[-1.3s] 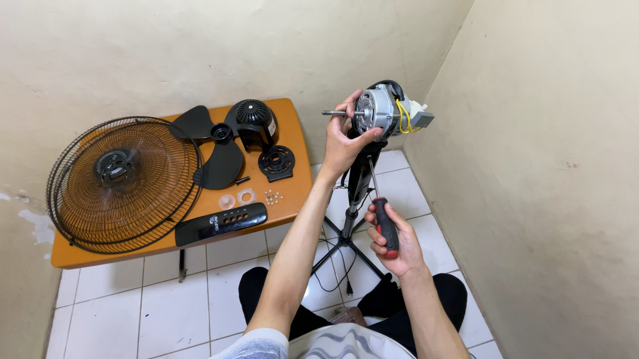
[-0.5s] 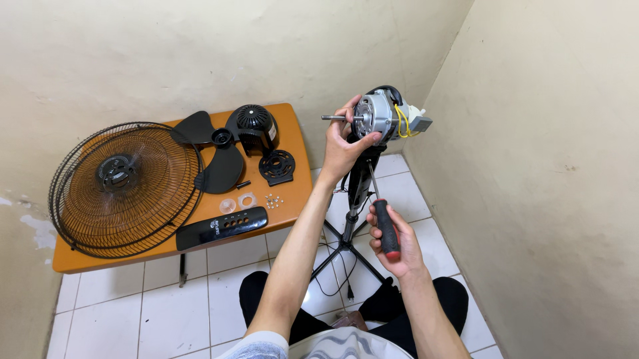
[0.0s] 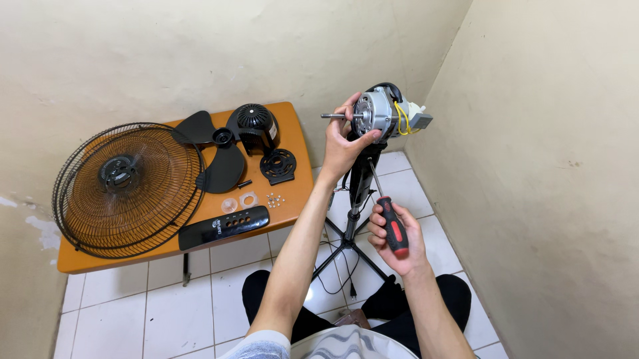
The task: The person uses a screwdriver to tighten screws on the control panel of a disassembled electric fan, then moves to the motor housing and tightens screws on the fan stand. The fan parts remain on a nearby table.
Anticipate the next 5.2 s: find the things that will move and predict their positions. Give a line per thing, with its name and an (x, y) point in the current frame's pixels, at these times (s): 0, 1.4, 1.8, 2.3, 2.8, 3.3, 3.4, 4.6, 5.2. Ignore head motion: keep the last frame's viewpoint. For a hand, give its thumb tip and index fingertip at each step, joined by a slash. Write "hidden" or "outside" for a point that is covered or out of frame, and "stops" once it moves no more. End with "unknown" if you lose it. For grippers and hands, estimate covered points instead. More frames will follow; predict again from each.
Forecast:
right hand: (394, 204)/(382, 211) (386, 209)/(369, 209) (394, 207)/(380, 211) (396, 207)/(380, 213) (385, 209)/(369, 215) (390, 212)/(369, 210) (388, 211)/(368, 208) (400, 203)/(382, 217) (399, 207)/(383, 212)

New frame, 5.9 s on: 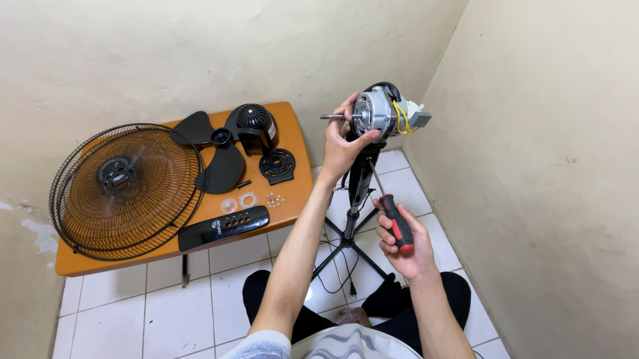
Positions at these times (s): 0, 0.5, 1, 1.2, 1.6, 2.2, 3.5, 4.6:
right hand: (401, 207)/(376, 205) (388, 210)/(372, 209) (402, 210)/(381, 204) (402, 204)/(384, 208) (387, 210)/(372, 217) (401, 208)/(376, 205) (400, 206)/(381, 208) (389, 196)/(372, 197)

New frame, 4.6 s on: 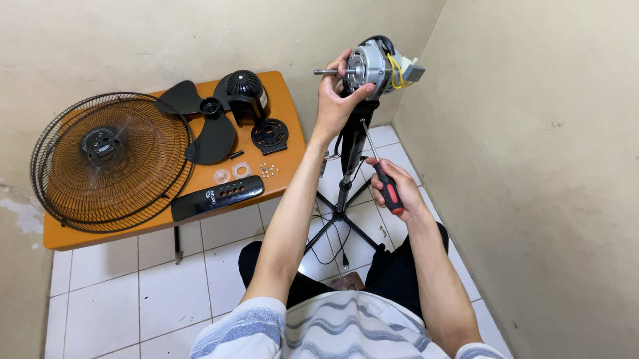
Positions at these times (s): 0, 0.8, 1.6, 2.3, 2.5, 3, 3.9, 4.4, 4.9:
left hand: (371, 88)/(347, 71) (371, 83)/(349, 56) (360, 62)/(357, 57) (348, 53)/(359, 57) (355, 60)/(358, 50) (385, 98)/(369, 68) (360, 116)/(362, 80) (361, 121)/(361, 82) (361, 122)/(359, 79)
right hand: (385, 160)/(368, 163) (390, 157)/(374, 158) (390, 166)/(379, 156) (383, 168)/(376, 154) (377, 170)/(375, 154) (388, 165)/(373, 160) (381, 172)/(374, 164) (397, 168)/(378, 161) (391, 174)/(386, 165)

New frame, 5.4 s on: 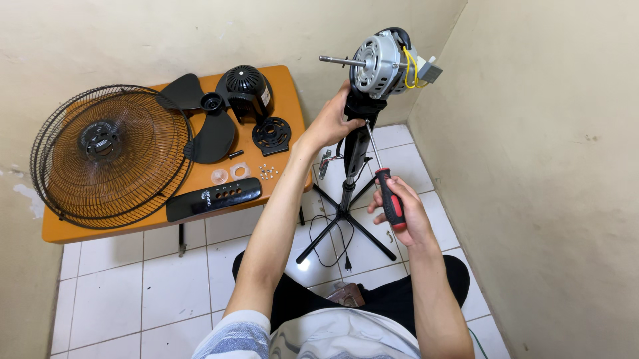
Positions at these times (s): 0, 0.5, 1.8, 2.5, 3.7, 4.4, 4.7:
red and black screwdriver: (384, 179) (383, 178) (384, 179) (383, 178) (379, 176) (383, 173) (396, 165)
left hand: (363, 124)/(360, 81) (362, 121)/(354, 81) (362, 120)/(353, 103) stops
right hand: (393, 180)/(379, 185) (396, 179)/(377, 180) (400, 181)/(385, 175) (388, 188)/(387, 172) (378, 192)/(381, 169) (396, 180)/(381, 171) (397, 175)/(397, 159)

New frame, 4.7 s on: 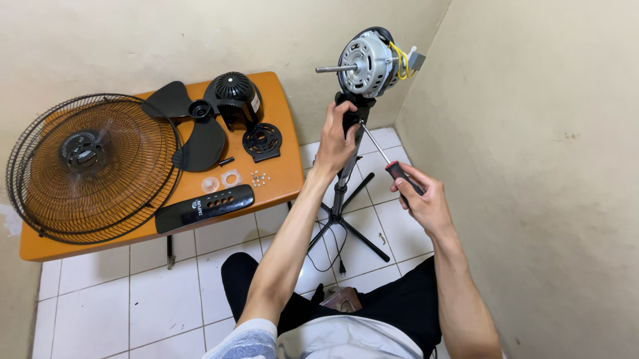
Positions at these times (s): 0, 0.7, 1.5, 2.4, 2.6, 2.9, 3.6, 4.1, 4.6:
red and black screwdriver: (395, 170) (415, 155) (424, 147) (422, 143) (420, 147) (424, 147) (416, 151) stops
fan stand with exposed motor: (352, 129) (361, 124) (371, 126) (367, 123) (366, 123) (367, 122) (360, 127) stops
left hand: (355, 127)/(351, 106) (366, 123)/(365, 107) (376, 121)/(372, 105) (375, 121)/(371, 105) (375, 120)/(372, 105) (377, 121)/(375, 104) (367, 124)/(362, 107) stops
right hand: (397, 180)/(396, 163) (417, 168)/(417, 155) (430, 155)/(437, 142) (433, 150)/(434, 146) (426, 159)/(428, 151) (432, 158)/(434, 151) (425, 157)/(420, 165) (419, 165)/(426, 152) (419, 162)/(422, 148)

